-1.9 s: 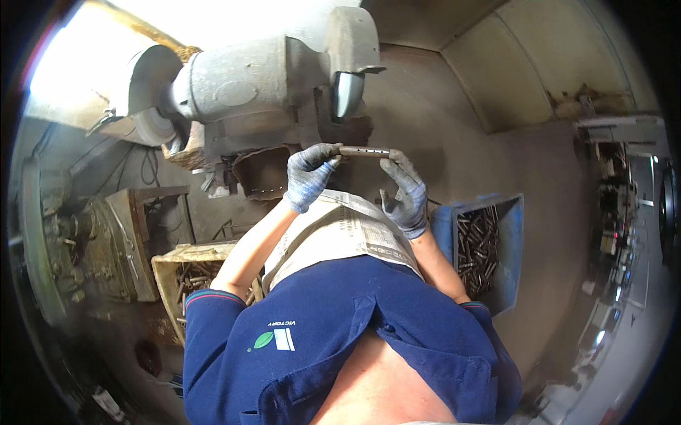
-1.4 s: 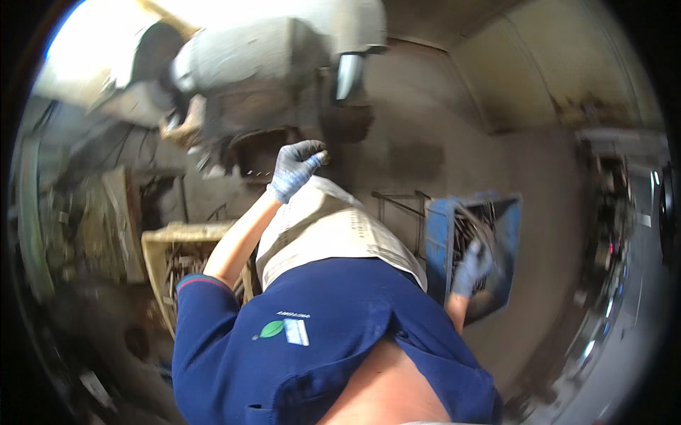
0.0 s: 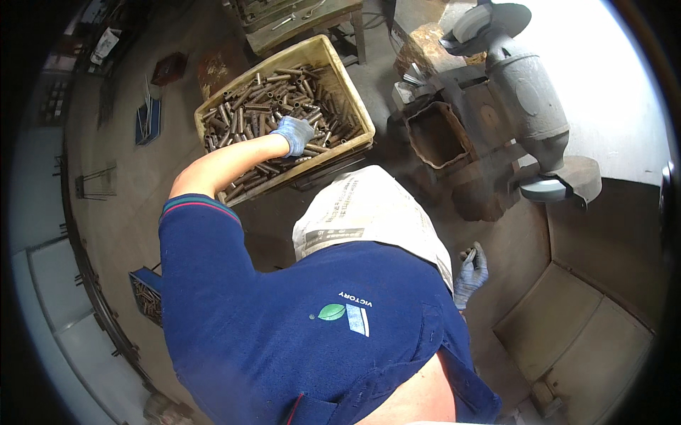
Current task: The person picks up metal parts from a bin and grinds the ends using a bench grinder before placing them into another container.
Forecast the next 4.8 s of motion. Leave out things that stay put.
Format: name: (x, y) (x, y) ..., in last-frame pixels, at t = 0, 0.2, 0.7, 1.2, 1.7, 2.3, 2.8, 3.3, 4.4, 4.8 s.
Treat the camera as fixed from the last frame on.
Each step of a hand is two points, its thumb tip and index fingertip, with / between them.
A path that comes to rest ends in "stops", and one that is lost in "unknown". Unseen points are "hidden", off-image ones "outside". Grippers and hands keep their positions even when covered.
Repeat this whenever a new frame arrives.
perforated metal tube: hidden hidden (310, 118) (468, 179) (495, 194) (506, 200) (511, 202) (507, 185) (507, 176) (515, 195)
left hand: (297, 143)/(300, 136) (297, 142)/(297, 137) (309, 125)/(304, 118) (449, 169)/(456, 160) (484, 175)/(486, 172) (499, 183)/(500, 183) (507, 190)/(508, 192) (503, 172)/(503, 174) (500, 163)/(500, 165) (503, 178)/(506, 177)
right hand: (470, 251)/(475, 244) (470, 258)/(474, 252) (474, 254)/(478, 247) (468, 204)/(477, 194) (494, 218)/(497, 211) (500, 223)/(506, 214) (509, 223)/(512, 218) (506, 204)/(506, 202) (508, 197)/(508, 193) (502, 220)/(515, 214)

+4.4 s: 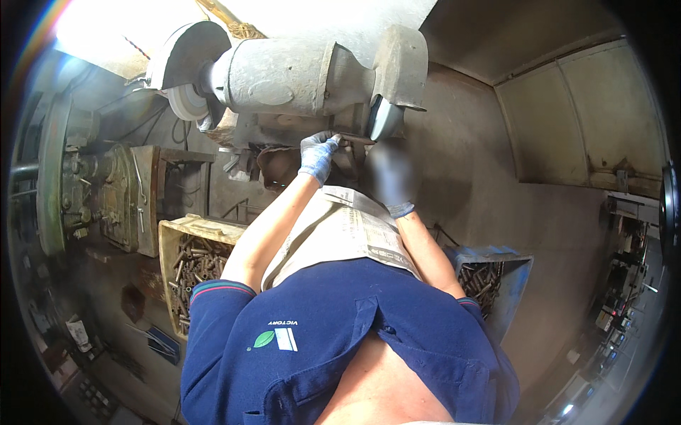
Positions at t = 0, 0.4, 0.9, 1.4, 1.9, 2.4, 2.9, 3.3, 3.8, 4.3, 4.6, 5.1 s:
perforated metal tube: (355, 139) (369, 160) (375, 157) (381, 147) (353, 139) (368, 164) (378, 158) (383, 150) (360, 140) (382, 146) (362, 140) (361, 158)
left hand: (340, 136)/(343, 136) (345, 162)/(348, 155) (350, 156)/(353, 154) (364, 140)/(367, 140) (335, 135)/(337, 135) (340, 148)/(345, 151) (357, 151)/(358, 153) (364, 146)/(368, 148) (344, 136)/(348, 138) (369, 138)/(369, 143) (346, 136)/(349, 138) (336, 161)/(339, 154)
right hand: (373, 156)/(371, 149) (382, 192)/(386, 174) (388, 187)/(390, 174) (402, 159)/(395, 154) (375, 158)/(371, 148) (380, 206)/(388, 178) (395, 187)/(393, 171) (398, 172)/(398, 161) (377, 159)/(377, 152) (400, 162)/(394, 158) (380, 158)/(374, 155) (373, 191)/(377, 170)

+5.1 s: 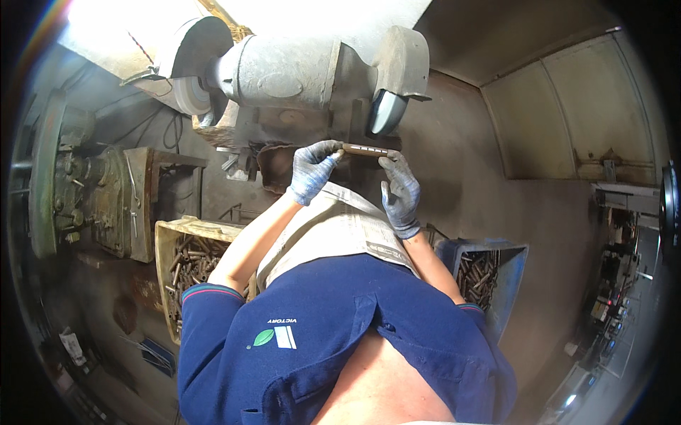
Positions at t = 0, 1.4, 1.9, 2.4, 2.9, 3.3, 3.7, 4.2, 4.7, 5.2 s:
perforated metal tube: hidden hidden hidden hidden (216, 241) (324, 181) (347, 180) (369, 169) (378, 161) (380, 150)
left hand: (340, 154)/(343, 147) (202, 250)/(202, 246) (211, 272)/(207, 268) (224, 271)/(220, 269) (217, 246)/(219, 242) (309, 191)/(318, 188) (336, 170)/(350, 190) (358, 172)/(361, 165) (363, 159)/(369, 163) (360, 151)/(361, 146)
right hand: (379, 180)/(382, 160) (408, 206)/(406, 198) (399, 191)/(395, 185) (398, 201)/(394, 195) (398, 205)/(394, 195) (340, 207)/(339, 184) (360, 200)/(362, 186) (390, 180)/(384, 176) (394, 174)/(389, 166) (400, 165)/(395, 157)

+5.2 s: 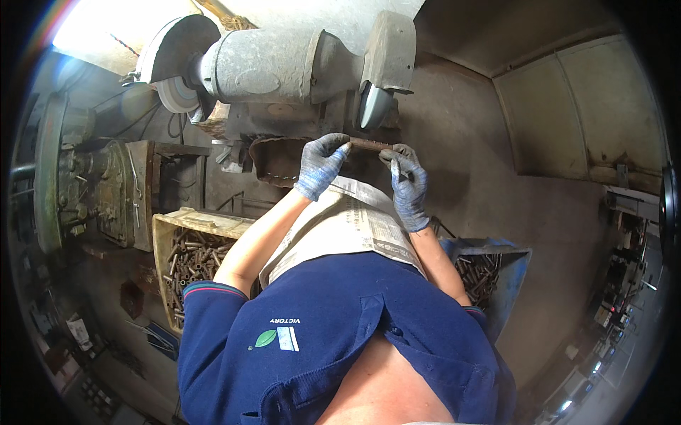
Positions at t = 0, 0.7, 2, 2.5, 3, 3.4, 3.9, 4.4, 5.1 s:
perforated metal tube: (369, 145) (377, 137) (349, 128) (360, 148) (363, 157) (373, 140) (357, 130) (355, 146) (368, 139)
left hand: (348, 145)/(350, 140) (361, 133)/(363, 132) (332, 124)/(335, 125) (336, 152)/(340, 144) (338, 141)/(342, 150) (352, 135)/(356, 137) (341, 125)/(344, 127) (329, 135)/(334, 140) (348, 137)/(351, 136)
right hand: (391, 161)/(385, 153) (397, 152)/(393, 146) (369, 142)/(365, 136) (377, 180)/(377, 160) (373, 196)/(381, 168) (388, 159)/(387, 148) (378, 148)/(373, 140) (364, 177)/(371, 156) (388, 162)/(384, 149)

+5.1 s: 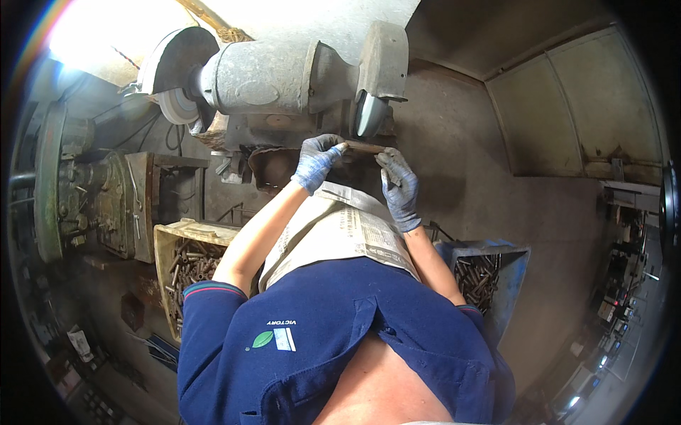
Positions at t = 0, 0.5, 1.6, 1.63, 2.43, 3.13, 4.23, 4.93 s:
perforated metal tube: (365, 147) (359, 140) (348, 136) (348, 137) (414, 209) (491, 278) hidden hidden
left hand: (345, 145)/(348, 144) (344, 136)/(346, 137) (331, 136)/(333, 138) (330, 138)/(332, 138) (392, 198)/(396, 200) (297, 187)/(300, 185) (195, 261)/(193, 256) (184, 266)/(181, 260)
right hand: (385, 168)/(381, 156) (376, 158)/(375, 150) (367, 153)/(363, 147) (368, 154)/(363, 147) (399, 251)/(425, 228) (488, 276)/(493, 273) (417, 202)/(416, 195) (416, 202)/(415, 196)

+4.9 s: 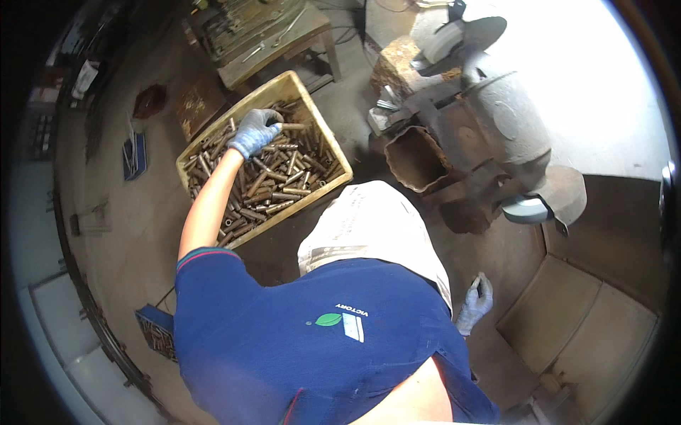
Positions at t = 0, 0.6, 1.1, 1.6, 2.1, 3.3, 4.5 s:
perforated metal tube: (291, 126) (476, 221) (491, 234) (493, 229) (495, 218) stops
left hand: (280, 126)/(281, 119) (461, 207)/(465, 201) (483, 211)/(484, 211) (487, 214)/(488, 214) (489, 207)/(490, 208) (491, 204)/(491, 205) (481, 198)/(485, 197)
right hand: (476, 279)/(480, 275) (465, 246)/(482, 238) (486, 257)/(491, 251) (487, 250)/(492, 244) (494, 239)/(498, 235) (494, 234)/(490, 232) (482, 245)/(500, 236)

